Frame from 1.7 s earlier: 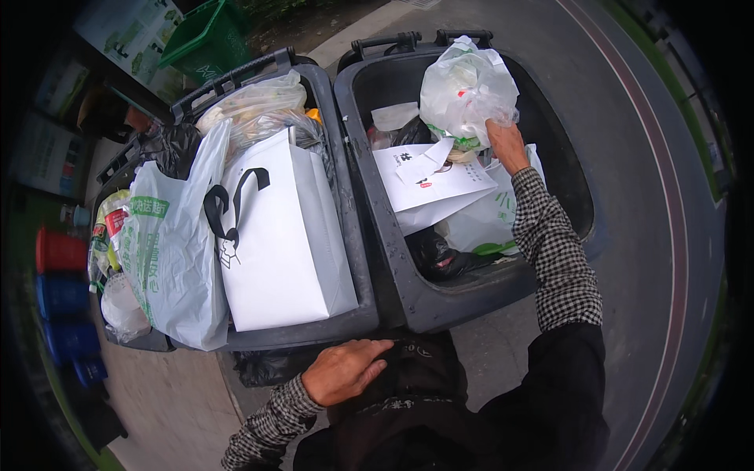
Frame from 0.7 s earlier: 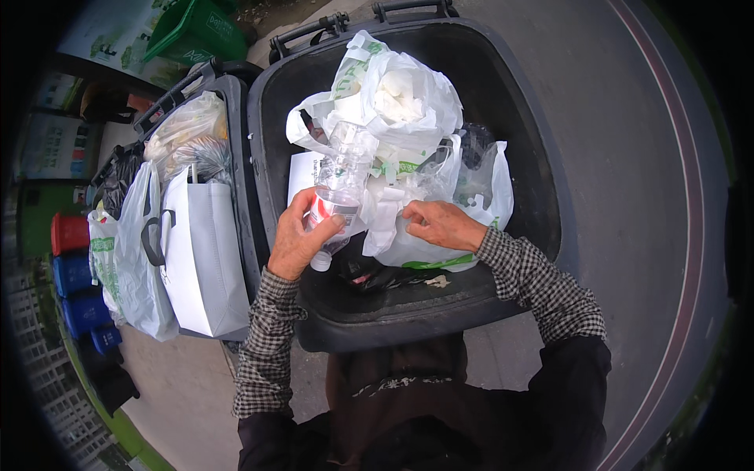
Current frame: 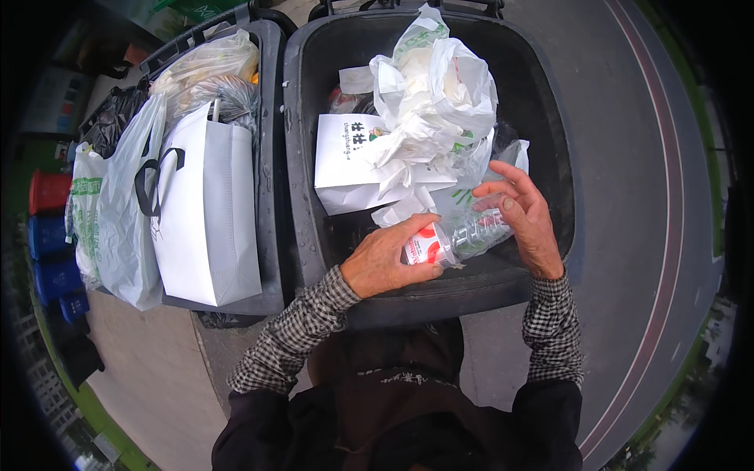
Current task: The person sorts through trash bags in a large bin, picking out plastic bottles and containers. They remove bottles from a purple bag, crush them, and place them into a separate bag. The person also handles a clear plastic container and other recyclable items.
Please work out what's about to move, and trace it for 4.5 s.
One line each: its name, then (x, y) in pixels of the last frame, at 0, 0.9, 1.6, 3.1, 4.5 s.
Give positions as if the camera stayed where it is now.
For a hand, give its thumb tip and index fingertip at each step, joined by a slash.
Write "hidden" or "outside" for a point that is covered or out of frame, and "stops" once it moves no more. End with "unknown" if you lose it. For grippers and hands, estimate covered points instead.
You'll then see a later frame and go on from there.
white plastic bag with green print, holding tissues: (436, 100) (391, 86) (270, 30) stops
clear water bottle with red and white label: (457, 235) (602, 190) (602, 174) (636, 100) outside
clear plastic clamshell container: (504, 154) (504, 154) (489, 154) (594, 102) (482, 35)
left hand: (437, 274)/(434, 217) (365, 177)/(362, 164) (500, 144)/(504, 112) (598, 106)/(545, 76) (468, 30)/(421, 50)
right hand: (499, 200)/(489, 166) (643, 228)/(630, 212) (622, 212)/(602, 195) (653, 134)/(610, 94) outside

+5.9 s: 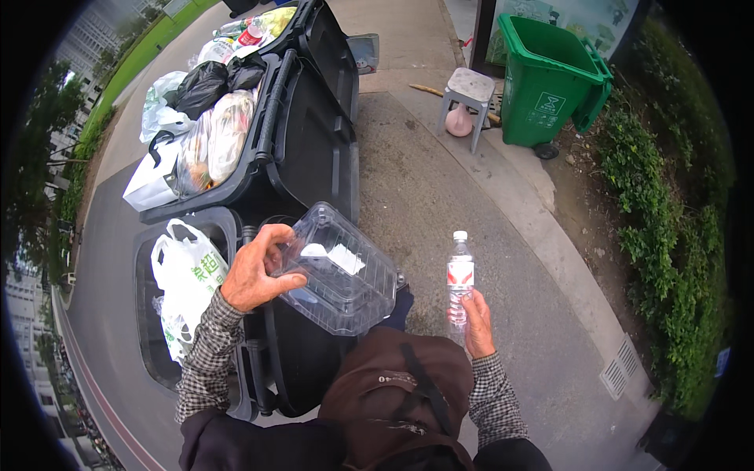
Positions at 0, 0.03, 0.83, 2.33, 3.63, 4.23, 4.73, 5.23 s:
clear water bottle with red and white label: (459, 280) (460, 266) (426, 75) (345, 51) hidden hidden (319, 32) (319, 32)
clear plastic clamshell container: (333, 270) (335, 256) (322, 47) (281, 37) (285, 21) (281, 2) (328, 28) (306, 13)
large clear bottle with green label: (236, 27) (236, 27) (236, 27) (236, 27) (236, 27) (236, 27) (239, 64) (248, 59)
white tote bag with blue handles: (363, 53) (363, 53) (363, 53) (363, 53) (362, 68) (315, 7) stops
left hand: (310, 281)/(297, 232) (299, 271)/(286, 220) (305, 56)/(286, 48) (270, 22)/(260, 43) (279, 16)/(271, 38) (279, 1)/(259, 7) (258, 57)/(235, 66) (267, 47)/(242, 65)
right hand: (478, 295)/(472, 287) (470, 282)/(464, 276) (435, 83)/(434, 89) (353, 52)/(354, 54) (338, 66)/(338, 67) outside/(278, 6) (336, 18)/(336, 32) (318, 6)/(313, 18)

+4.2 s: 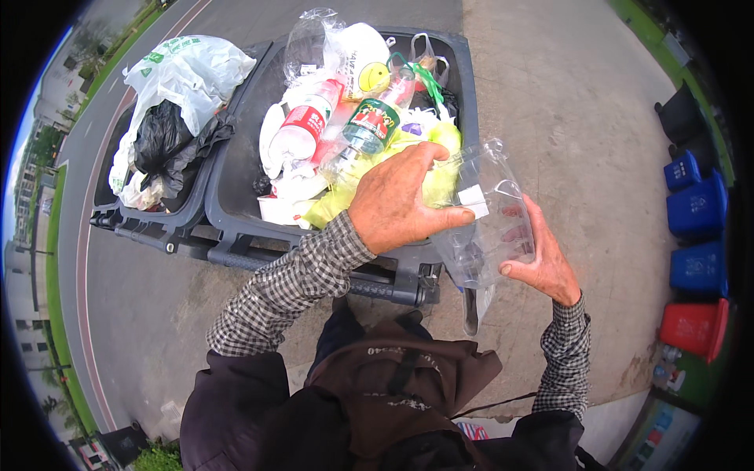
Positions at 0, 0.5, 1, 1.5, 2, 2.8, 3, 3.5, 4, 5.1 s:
clear plastic clamshell container: (481, 215) (503, 280) (537, 246) (559, 283) (592, 295) (556, 291) (559, 296) (565, 287) (455, 398) (432, 411)
large clear bottle with green label: (372, 125) (360, 125) (360, 143) (370, 137) (277, 80) (437, 353) (445, 355) (438, 364) (407, 342) (377, 345)
left hand: (456, 216)/(441, 151) (360, 164)/(330, 124) (357, 185)/(331, 139) (399, 134)/(363, 113) (309, 69)/(284, 5) (419, 373)/(436, 327) (432, 368)/(449, 329) (425, 379)/(437, 345) (401, 359)/(408, 313) (373, 363)/(390, 327)
right hand: (501, 263)/(516, 196) (514, 302)/(491, 291) (543, 278)/(522, 259) (557, 321)/(536, 292) (582, 331)/(564, 287) (550, 326)/(537, 309) (553, 332)/(541, 312) (563, 325)/(548, 299) (480, 411)/(477, 380) (453, 342)/(444, 356)

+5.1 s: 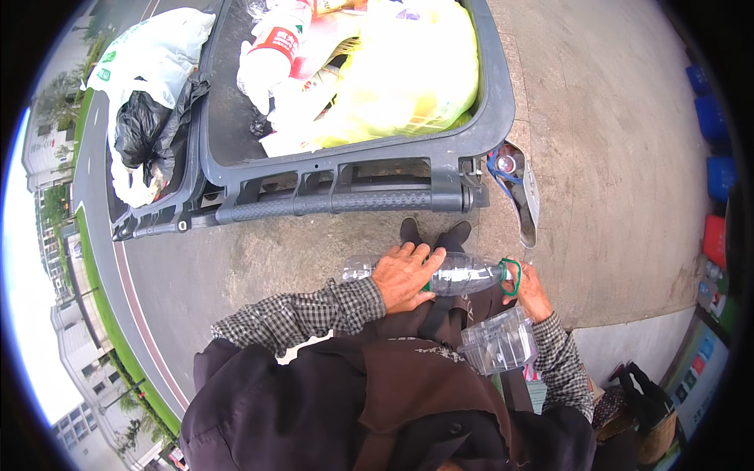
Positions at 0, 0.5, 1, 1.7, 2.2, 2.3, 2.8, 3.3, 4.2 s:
clear plastic clamshell container: (500, 341) (497, 353) (480, 365) (463, 365) (501, 346) (517, 341) (553, 329) (564, 301) (561, 313)
large clear bottle with green label: (430, 274) (426, 289) (418, 296) (415, 288) (423, 284) (434, 292) (503, 272) (522, 252) (554, 243)
white tote bag with blue handles: (515, 188) (515, 188) (515, 188) (515, 188) (515, 188) (515, 188) (521, 157) (537, 126) (526, 131)
left hand: (429, 296)/(440, 251) (421, 298)/(425, 276) (417, 294)/(415, 277) (413, 287)/(409, 268) (410, 290)/(413, 267) (399, 301)/(401, 287) (480, 289)/(478, 283) (510, 276)/(500, 253) (539, 264)/(534, 249)
right hand: (513, 258)/(505, 275) (493, 281)/(486, 275) (470, 297)/(468, 287) (463, 291)/(464, 303) (480, 277)/(477, 274) (491, 271)/(487, 272) (527, 260)/(540, 234) (538, 229)/(536, 210) (541, 237)/(547, 210)

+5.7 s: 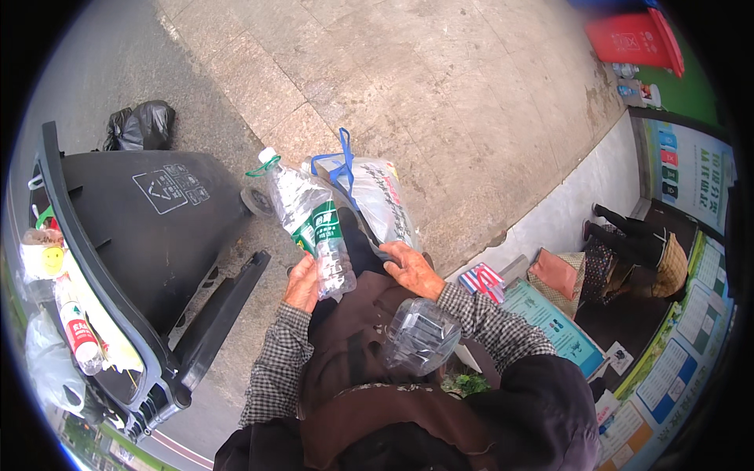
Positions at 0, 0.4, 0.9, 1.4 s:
clear plastic clamshell container: (421, 337) (426, 345) (423, 343) (460, 319)
large clear bottle with green label: (311, 224) (300, 140) (409, 202) (449, 179)
white tote bag with blue handles: (371, 203) (360, 186) (346, 160) (378, 123)
left hand: (319, 261)/(326, 250) (310, 179)/(321, 173) (374, 223)/(374, 222) (414, 190)/(413, 190)
right hand: (388, 266)/(384, 248) (386, 276)/(376, 251) (393, 264)/(386, 244) (444, 232)/(440, 208)

